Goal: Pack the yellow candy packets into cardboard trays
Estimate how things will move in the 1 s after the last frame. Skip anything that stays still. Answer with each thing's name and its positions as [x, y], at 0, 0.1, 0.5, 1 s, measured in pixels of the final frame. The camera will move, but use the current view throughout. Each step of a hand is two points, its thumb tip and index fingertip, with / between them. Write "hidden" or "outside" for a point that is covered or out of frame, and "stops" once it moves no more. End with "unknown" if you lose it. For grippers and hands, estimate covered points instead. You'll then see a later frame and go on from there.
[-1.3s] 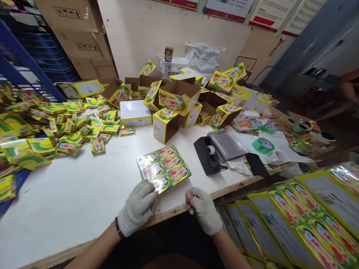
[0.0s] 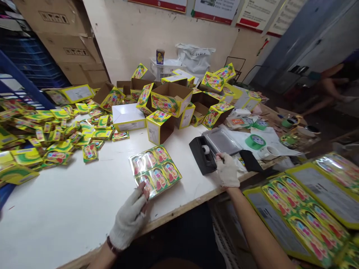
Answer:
left hand: [143, 202]/[150, 191] [148, 206]/[156, 196] [153, 200]/[156, 201] [150, 202]/[155, 199]
right hand: [214, 156]/[212, 156] [219, 160]/[217, 163] [223, 169]/[223, 173] [205, 178]/[209, 184]

